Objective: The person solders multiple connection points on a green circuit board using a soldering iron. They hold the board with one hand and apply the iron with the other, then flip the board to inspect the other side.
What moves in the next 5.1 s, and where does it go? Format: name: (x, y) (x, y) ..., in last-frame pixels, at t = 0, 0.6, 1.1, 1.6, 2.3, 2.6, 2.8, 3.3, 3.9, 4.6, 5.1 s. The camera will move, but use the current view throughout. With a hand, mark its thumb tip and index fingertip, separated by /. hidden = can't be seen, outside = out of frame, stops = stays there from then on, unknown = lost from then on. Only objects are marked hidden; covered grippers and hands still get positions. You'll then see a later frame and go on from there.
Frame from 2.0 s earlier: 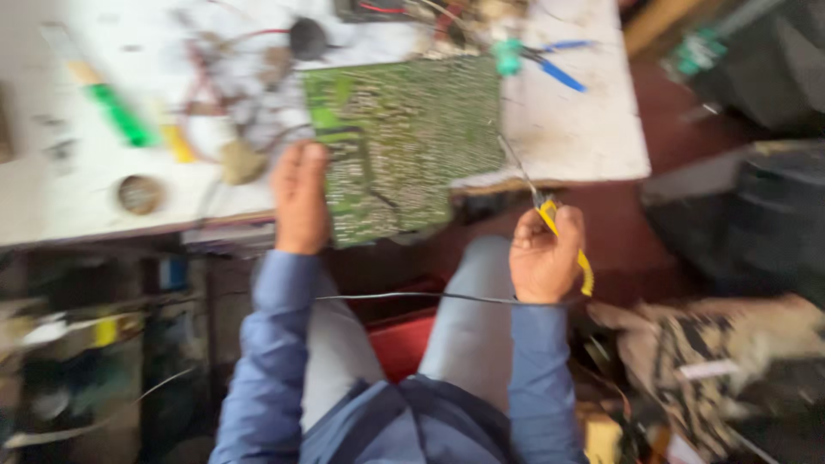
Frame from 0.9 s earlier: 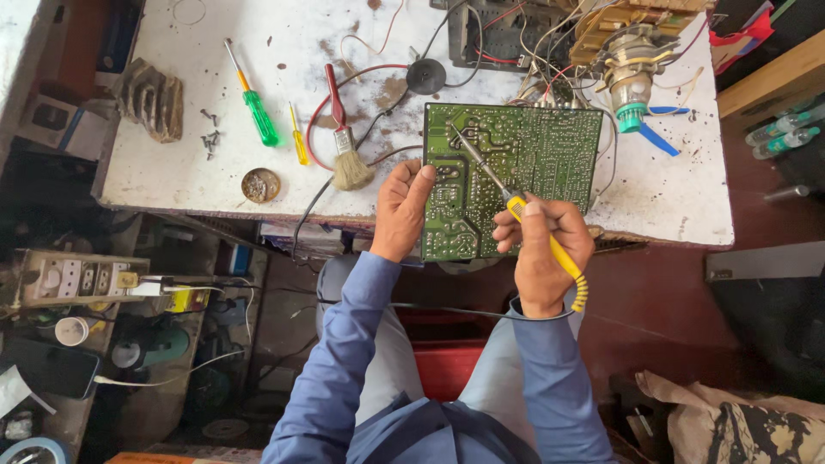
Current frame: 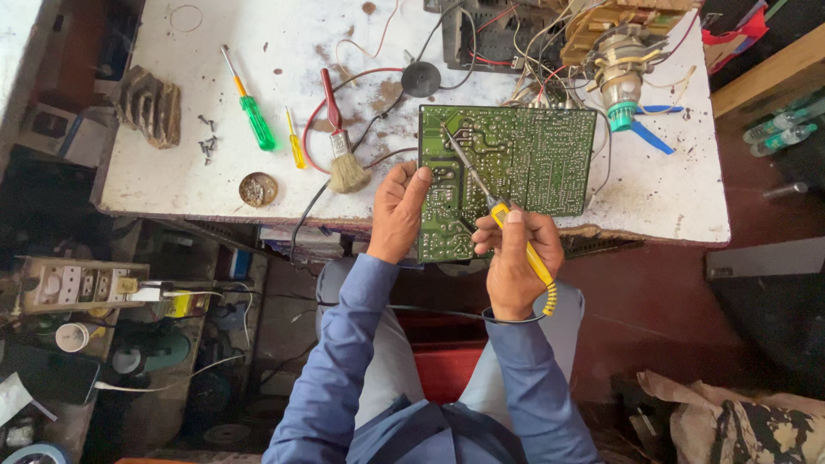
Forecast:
yellow-handled soldering iron: (499, 211) (648, 271) (509, 205) (502, 205) (511, 204) (509, 203) (506, 205) (523, 203) (593, 246) (496, 218) (491, 220)
right hand: (519, 213)/(512, 212) (669, 274)/(649, 271) (531, 204)/(521, 208) (515, 210)/(514, 198) (531, 202)/(522, 203) (526, 205)/(518, 201) (523, 206)/(517, 200) (545, 207)/(535, 209) (619, 252)/(603, 250) (520, 217)/(500, 219) (513, 222)/(496, 225)

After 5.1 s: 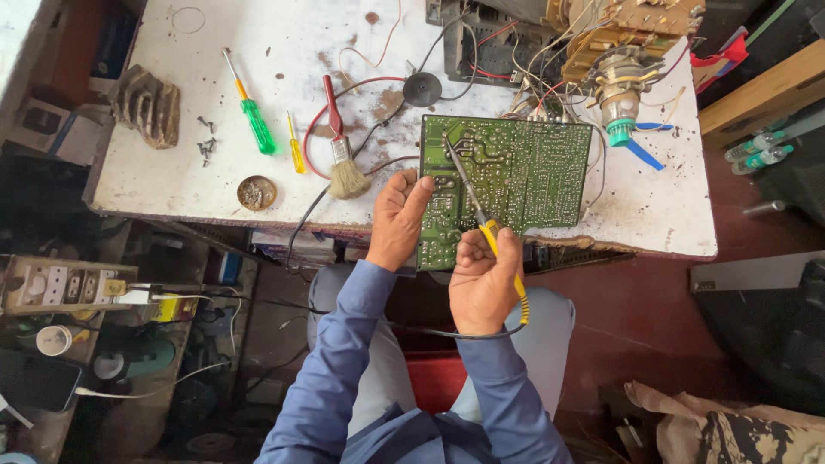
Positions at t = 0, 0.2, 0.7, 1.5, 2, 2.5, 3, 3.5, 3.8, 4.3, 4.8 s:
yellow-handled soldering iron: (489, 228) (490, 228) (484, 229) (506, 218) (502, 215) (513, 215) (515, 217) (507, 221) stops
right hand: (510, 231)/(493, 233) (511, 231)/(492, 232) (505, 232)/(486, 234) (526, 220)/(518, 215) (516, 216)/(511, 205) (533, 216)/(523, 212) (537, 216)/(522, 215) (529, 221)/(518, 221) (533, 220)/(523, 219) (535, 220)/(522, 219) (530, 229)/(519, 226)

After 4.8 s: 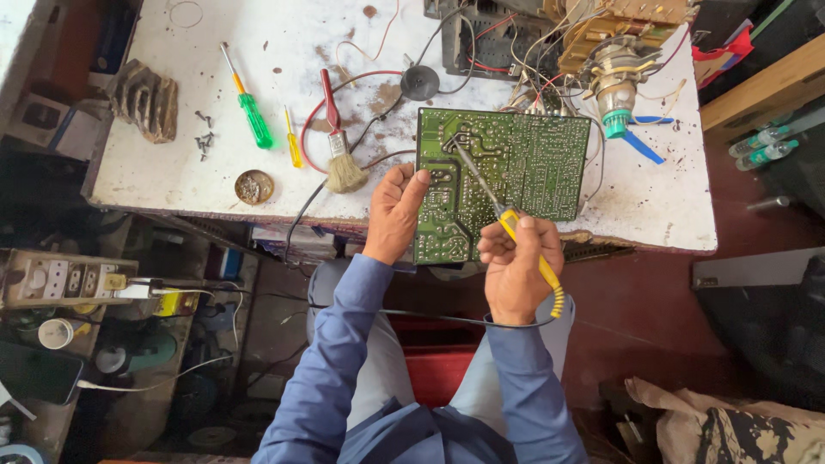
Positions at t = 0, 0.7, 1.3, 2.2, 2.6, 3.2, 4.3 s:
yellow-handled soldering iron: (508, 219) (653, 280) (529, 231) (509, 212) (509, 214) (610, 260) (505, 214)
right hand: (528, 223)/(518, 220) (672, 287)/(652, 284) (548, 235)/(540, 227) (530, 212)/(521, 210) (531, 213)/(515, 213) (634, 267)/(618, 267) (520, 218)/(516, 206)

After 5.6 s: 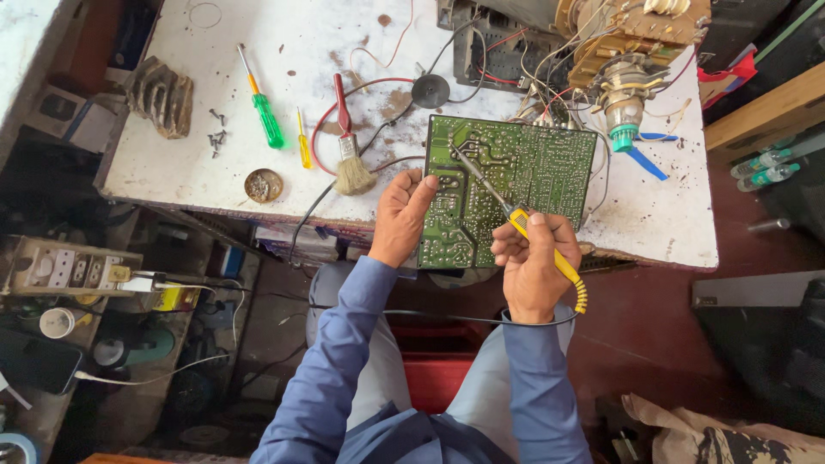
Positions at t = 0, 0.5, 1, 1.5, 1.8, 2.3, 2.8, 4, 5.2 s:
yellow-handled soldering iron: (518, 218) (512, 218) (514, 218) (636, 293) (581, 254) (516, 220) (499, 229) (503, 221) (640, 290)
right hand: (539, 217)/(529, 219) (531, 218)/(523, 217) (535, 218)/(526, 218) (660, 297)/(644, 298) (605, 261)/(590, 262) (539, 219)/(520, 220) (522, 231)/(503, 233) (517, 221)/(511, 214) (663, 298)/(648, 290)

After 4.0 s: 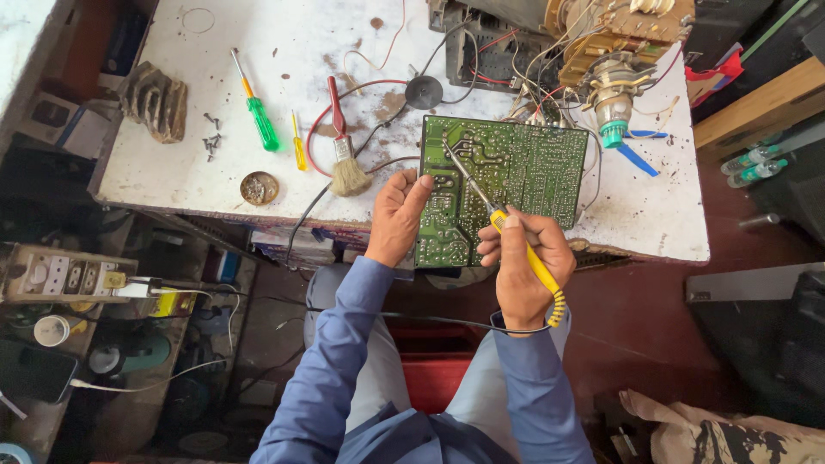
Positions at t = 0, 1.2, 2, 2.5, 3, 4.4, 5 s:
yellow-handled soldering iron: (499, 219) (635, 286) (545, 196) (554, 206) (547, 218) (516, 221) (517, 222)
right hand: (513, 219)/(507, 212) (658, 294)/(643, 287) (547, 196)/(549, 184) (575, 202)/(565, 207) (570, 218)/(559, 224) (536, 219)/(526, 222) (538, 222)/(528, 225)

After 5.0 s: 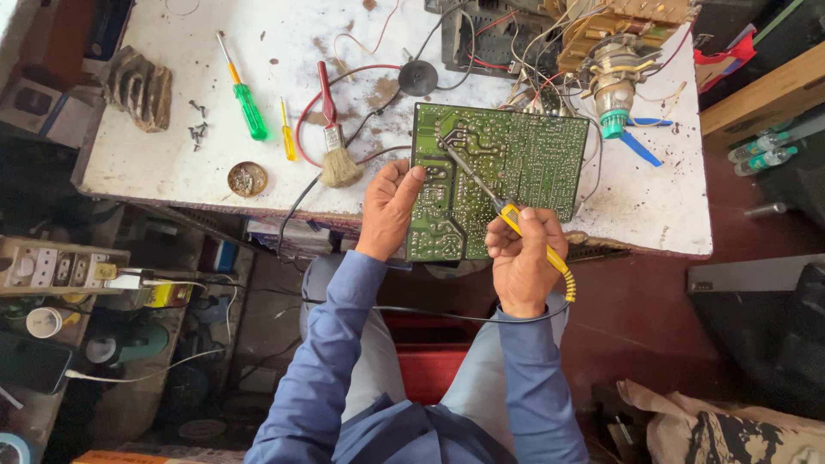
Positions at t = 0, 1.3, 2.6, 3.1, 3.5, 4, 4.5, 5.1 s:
green circuit board: (496, 179) (478, 178) (493, 180) stops
yellow-handled soldering iron: (509, 213) (651, 302) (482, 217) (504, 211) (503, 215) (628, 277) (491, 232) (478, 223)
left hand: (418, 170)/(424, 163) (415, 170)/(415, 179) (416, 173)/(422, 165) stops
right hand: (531, 212)/(521, 216) (670, 310)/(654, 304) (492, 220)/(492, 213) (525, 210)/(514, 216) (522, 213)/(513, 218) (644, 278)/(629, 276) (503, 235)/(502, 224) (488, 227)/(487, 219)

